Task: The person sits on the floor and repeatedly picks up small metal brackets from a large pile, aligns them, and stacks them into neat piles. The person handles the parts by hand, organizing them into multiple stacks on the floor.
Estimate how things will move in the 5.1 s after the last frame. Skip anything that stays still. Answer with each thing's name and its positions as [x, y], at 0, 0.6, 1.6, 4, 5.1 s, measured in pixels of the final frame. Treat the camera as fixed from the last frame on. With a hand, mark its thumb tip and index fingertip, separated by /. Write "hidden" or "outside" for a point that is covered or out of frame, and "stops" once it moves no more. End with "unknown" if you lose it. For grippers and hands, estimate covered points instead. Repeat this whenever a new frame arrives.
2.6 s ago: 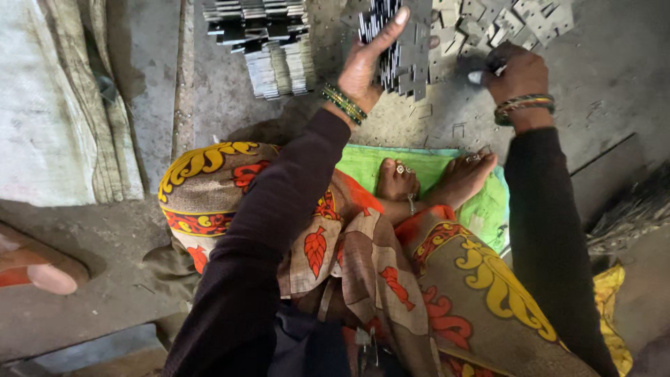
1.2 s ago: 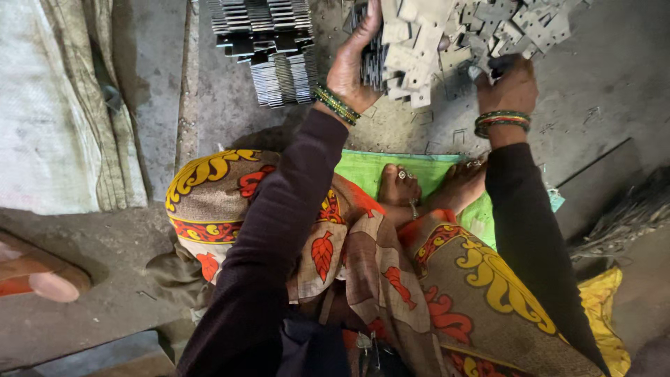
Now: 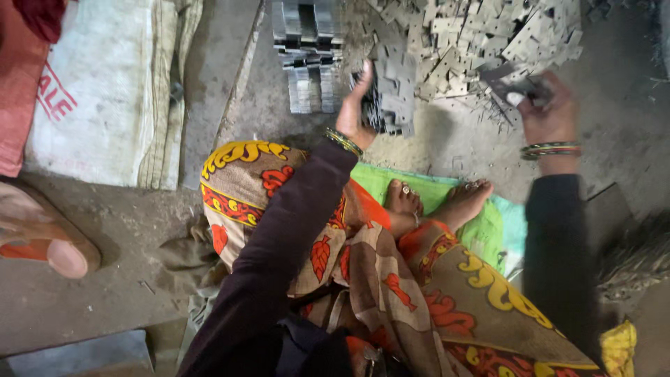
thick stack of metal brackets: [385, 92] [416, 100] [417, 143] hidden hidden
left hand: [366, 65]/[392, 65] [421, 89]/[417, 79] [396, 160]/[406, 118] unknown
right hand: [521, 104]/[526, 86] [425, 117]/[449, 87] [410, 169]/[447, 126] outside [525, 50]/[545, 31]

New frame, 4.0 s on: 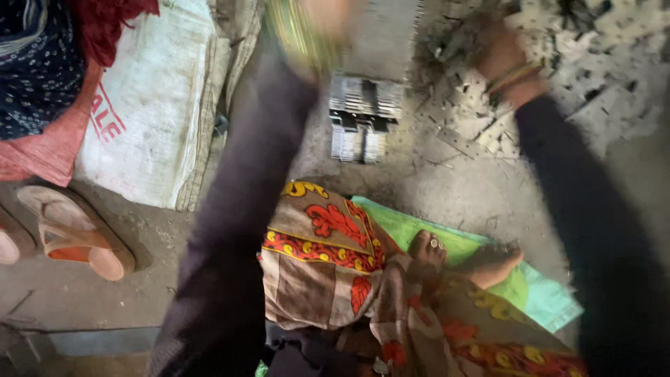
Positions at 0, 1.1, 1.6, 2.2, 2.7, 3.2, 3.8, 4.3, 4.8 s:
small bunch of metal brackets: hidden [466, 142] [478, 150] [459, 127] [455, 133] [466, 124] [466, 112] [486, 152] [466, 131]
right hand: [443, 63]/[463, 37] [565, 132]/[586, 118] [591, 102]/[586, 83] [561, 152]/[556, 137] [544, 139]/[556, 125] [510, 144]/[546, 121] [486, 134]/[521, 130] [511, 151]/[508, 138] [526, 167]/[537, 153]

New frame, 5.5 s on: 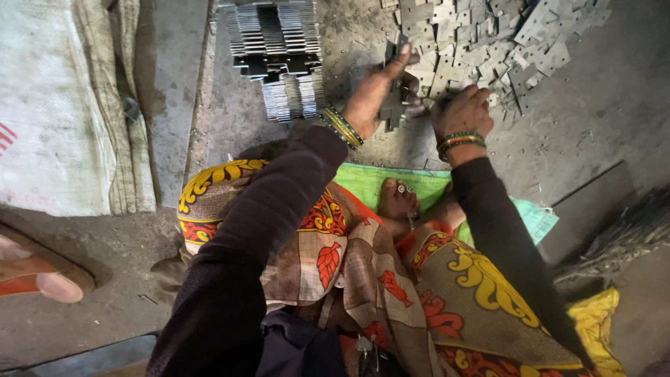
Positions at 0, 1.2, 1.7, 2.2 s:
left hand: [403, 52]/[414, 58] [408, 53]/[412, 58] [407, 59]/[421, 76] [416, 58]/[421, 73]
right hand: [442, 94]/[472, 90] [450, 119]/[451, 96] [562, 104]/[580, 85] [530, 99]/[541, 98]

